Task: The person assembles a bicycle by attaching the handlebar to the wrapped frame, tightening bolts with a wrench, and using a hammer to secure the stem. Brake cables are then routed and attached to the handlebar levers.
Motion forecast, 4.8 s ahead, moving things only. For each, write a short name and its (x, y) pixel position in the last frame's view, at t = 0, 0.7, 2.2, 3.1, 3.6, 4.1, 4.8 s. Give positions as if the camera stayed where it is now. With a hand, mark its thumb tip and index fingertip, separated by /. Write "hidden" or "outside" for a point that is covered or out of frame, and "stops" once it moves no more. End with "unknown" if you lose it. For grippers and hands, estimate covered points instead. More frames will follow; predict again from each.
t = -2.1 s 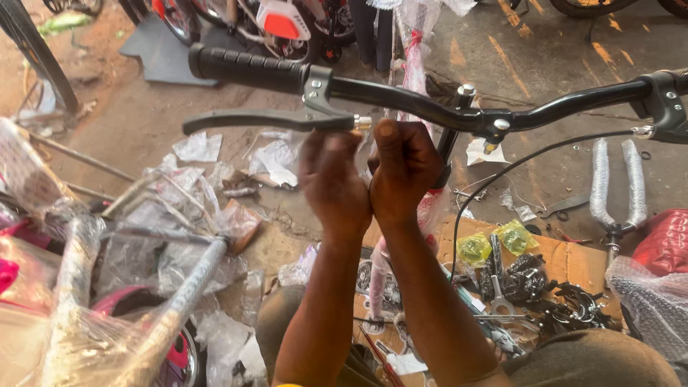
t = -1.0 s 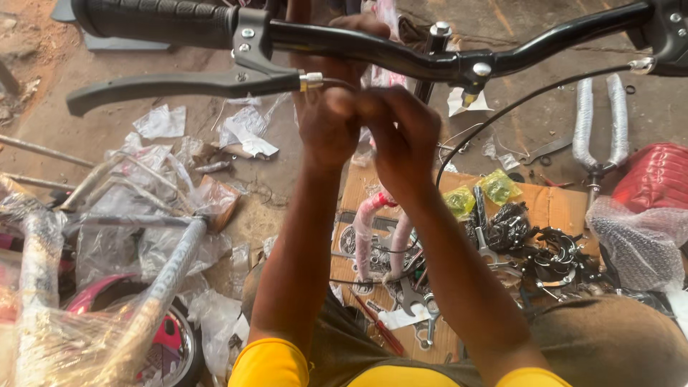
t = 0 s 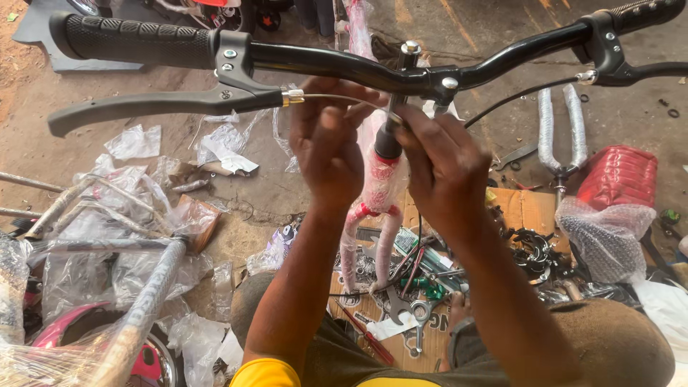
pink wrapped bicycle frame with black handlebar: (382, 177) (382, 177) (371, 171) (445, 192) (385, 185) (321, 169) (314, 170)
black brake cable: (417, 220) (418, 203) (374, 213) stops
left hand: (335, 111)/(337, 78) (337, 125)/(285, 42) (347, 133)/(361, 138) (344, 108)/(364, 98) (302, 113)/(290, 108) (314, 114)/(279, 102) (371, 125)/(356, 110)
right hand: (405, 133)/(406, 113) (325, 109)/(322, 94) (395, 106)/(399, 76) outside (405, 51)/outside unknown

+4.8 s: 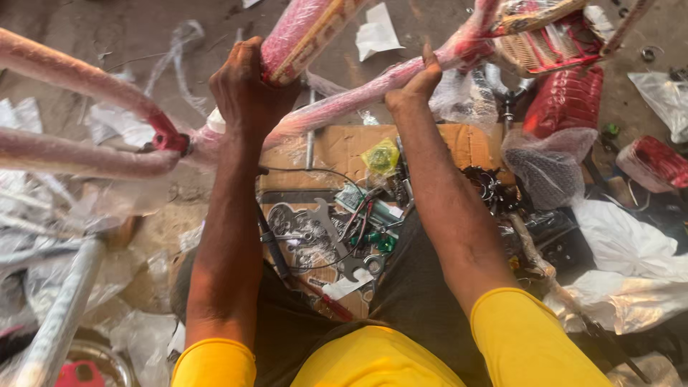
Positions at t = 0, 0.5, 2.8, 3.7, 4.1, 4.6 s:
pink wrapped bicycle frame with black handlebar: (231, 134) (251, 115) (240, 112) (253, 107) stops
black brake cable: (323, 172) (323, 172) hidden (204, 154) (330, 158) (321, 126)
left hand: (291, 64)/(264, 44) (311, 40)/(291, 24) (188, 65)/(196, 75) (229, 148)/(229, 152) (312, 162)/(311, 166) (240, 136)/(242, 138)
right hand: (432, 37)/(415, 41) (434, 23)/(416, 33) (245, 245)/(243, 236) (373, 193)/(370, 187) (352, 172)/(352, 165) (408, 137)/(406, 132)

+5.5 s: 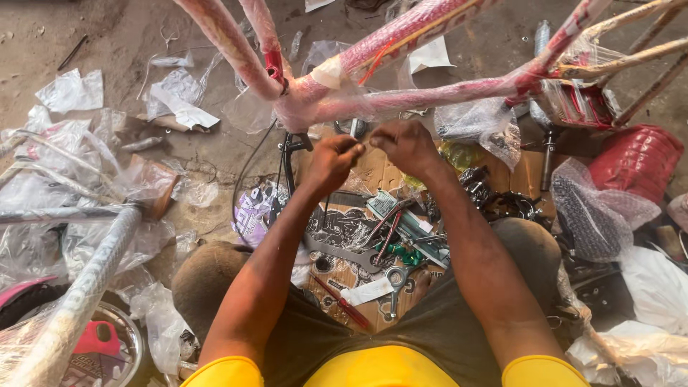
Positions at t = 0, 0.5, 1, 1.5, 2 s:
black brake cable: (296, 131) (258, 148) (253, 149) stops
left hand: (361, 147)/(362, 152) (329, 136)/(330, 141) (324, 129)/(324, 135) (327, 129)/(330, 135) (331, 126)/(329, 132)
right hand: (372, 141)/(373, 137) (383, 93)/(380, 87) (377, 108)/(375, 106) (364, 99)/(357, 91) (362, 109)/(358, 112)

